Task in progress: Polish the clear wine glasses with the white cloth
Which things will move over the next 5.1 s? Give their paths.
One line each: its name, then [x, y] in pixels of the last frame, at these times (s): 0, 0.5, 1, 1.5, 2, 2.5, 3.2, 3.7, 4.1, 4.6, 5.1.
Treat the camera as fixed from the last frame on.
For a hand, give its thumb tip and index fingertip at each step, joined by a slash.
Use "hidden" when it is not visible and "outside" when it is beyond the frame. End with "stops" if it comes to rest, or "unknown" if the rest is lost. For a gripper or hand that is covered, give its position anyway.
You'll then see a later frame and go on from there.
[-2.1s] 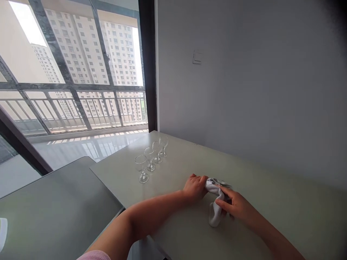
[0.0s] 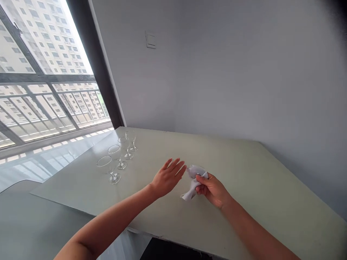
white cloth: [195, 181] [193, 187] [193, 180] [193, 183] [192, 181] [191, 181] [190, 181] [189, 181] [187, 181] [199, 170] [217, 157]
clear wine glass: [193, 172] [191, 177] [192, 172] [192, 171] [192, 170] [191, 170] [187, 171] [186, 171] [187, 169] [191, 173] [187, 166]
left hand: [180, 175]/[186, 168] [185, 178]/[183, 179] [189, 177]/[188, 169] [188, 175]/[189, 166] [186, 172]/[189, 165] [186, 173]/[187, 165] [184, 178]/[183, 168] [184, 176]/[184, 167] [185, 175]/[185, 166] [187, 181]/[183, 184] [183, 173]/[184, 175]
right hand: [196, 175]/[196, 176] [193, 184]/[192, 184] [193, 180]/[192, 182] [194, 176]/[194, 180] [194, 172]/[193, 175] [194, 171]/[193, 174] [187, 179]/[189, 181] [188, 177]/[187, 178] [190, 173]/[189, 175] [206, 180]/[191, 178] [211, 167]/[207, 159]

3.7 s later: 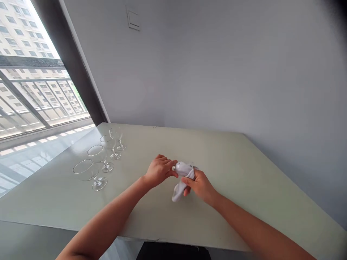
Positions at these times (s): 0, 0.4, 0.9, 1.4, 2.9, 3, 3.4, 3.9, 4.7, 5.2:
white cloth: [183, 178] [181, 178] [191, 166] [209, 151] [172, 167] [174, 165] [182, 155] [171, 162] [162, 188] [162, 188]
clear wine glass: [181, 169] [181, 167] [188, 172] [181, 164] [162, 159] [162, 158] [160, 154] [157, 150] [187, 148] [248, 143]
left hand: [179, 174]/[178, 165] [179, 173]/[179, 163] [182, 180]/[177, 182] [176, 171]/[177, 172] [170, 157]/[167, 151] [170, 158]/[168, 152] [164, 152]/[161, 148] [161, 149]/[162, 152] [174, 162]/[168, 147] [171, 163]/[172, 159]
right hand: [183, 176]/[182, 177] [184, 171]/[184, 173] [200, 176]/[185, 175] [206, 163]/[201, 155] [172, 158]/[169, 162] unknown

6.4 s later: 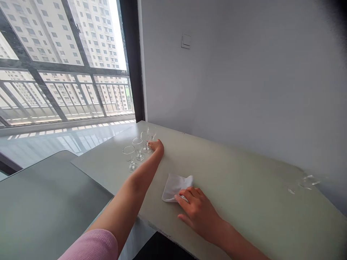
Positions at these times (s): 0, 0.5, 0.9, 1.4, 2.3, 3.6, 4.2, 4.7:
white cloth: [177, 187] [200, 183] [220, 177] [207, 184] [213, 201] [213, 203] [237, 185] [215, 178]
clear wine glass: [152, 137] [169, 138] [208, 163] [215, 175] [223, 192] [225, 192] [208, 182] [216, 186]
left hand: [156, 138]/[152, 139] [169, 142]/[170, 141] [195, 162]/[200, 157] [200, 172]/[209, 169] [211, 191]/[209, 187] [207, 190]/[211, 184] [202, 185]/[195, 191] [203, 185]/[205, 184]
right hand: [182, 211]/[176, 197] [207, 176]/[206, 180] [227, 167]/[224, 166] [217, 181]/[210, 180] [223, 205]/[217, 199] [226, 196]/[218, 192] [242, 193]/[231, 184] [220, 170]/[216, 176]

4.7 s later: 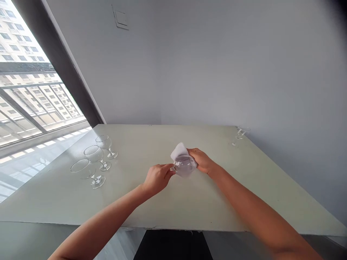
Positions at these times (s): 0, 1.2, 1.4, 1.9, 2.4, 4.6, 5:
white cloth: [183, 159] [173, 165] [177, 160] [177, 160] [161, 183] [161, 188] [157, 189]
clear wine glass: [182, 166] [168, 152] [166, 152] [162, 150] [145, 145] [228, 135] [228, 135]
left hand: [173, 170]/[175, 168] [175, 155]/[175, 151] [171, 153]/[169, 150] [165, 149]/[166, 151] [155, 146]/[146, 141] [118, 149]/[106, 153] [115, 147]/[104, 147]
right hand: [183, 151]/[181, 157] [175, 156]/[171, 159] [180, 152]/[178, 157] [173, 161]/[171, 160] [164, 173]/[161, 173] [186, 162]/[185, 162] [158, 203]/[156, 188]

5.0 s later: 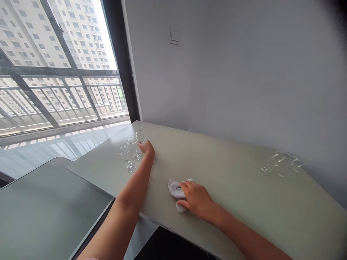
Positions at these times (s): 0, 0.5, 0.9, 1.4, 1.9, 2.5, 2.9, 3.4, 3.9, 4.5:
white cloth: [178, 191] [189, 195] [208, 180] [193, 156] [196, 166] [204, 177] [213, 181] [216, 190] stops
clear wine glass: [141, 139] [157, 138] [182, 143] [190, 154] [198, 159] [209, 167] [210, 177] [212, 184] [211, 187] [212, 182]
left hand: [148, 142]/[140, 139] [160, 141]/[160, 140] [182, 150]/[182, 149] [185, 158]/[187, 157] [189, 162]/[193, 158] [198, 170]/[202, 165] [204, 179]/[202, 182] [202, 183]/[198, 187] [201, 187]/[194, 189] [202, 183]/[198, 186]
right hand: [178, 204]/[178, 189] [190, 191]/[196, 192] [210, 160]/[210, 158] [195, 157]/[194, 155] [198, 169]/[192, 164] [210, 172]/[207, 173] [217, 192]/[212, 190] [218, 200]/[212, 196] [216, 205]/[210, 201] [217, 197]/[210, 193]

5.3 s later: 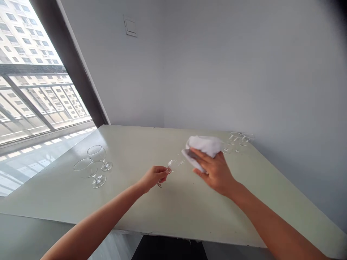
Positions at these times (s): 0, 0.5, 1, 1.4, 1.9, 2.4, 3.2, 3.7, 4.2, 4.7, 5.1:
white cloth: [203, 149] [179, 155] [174, 164] [174, 171] [172, 166] [165, 185] [170, 189] [170, 189] [170, 189] [175, 181] [171, 184]
clear wine glass: [173, 165] [176, 161] [177, 155] [172, 156] [163, 151] [155, 148] [218, 141] [220, 139] [218, 142] stops
left hand: [169, 173]/[167, 180] [170, 171]/[171, 164] [172, 164]/[174, 157] [178, 160]/[177, 155] [166, 153]/[167, 156] [164, 153]/[155, 147] [176, 166]/[173, 159] [175, 166]/[172, 159] [163, 159]/[160, 152] [98, 178]/[77, 180] [100, 174]/[94, 173]
right hand: [195, 171]/[187, 159] [185, 152]/[184, 154] [177, 161]/[174, 162] [178, 161]/[174, 165] [172, 172]/[168, 168] [171, 172]/[168, 170] [212, 149]/[211, 152] [215, 146]/[214, 148] [173, 183]/[175, 179] [180, 175]/[176, 173] [171, 176]/[169, 177]

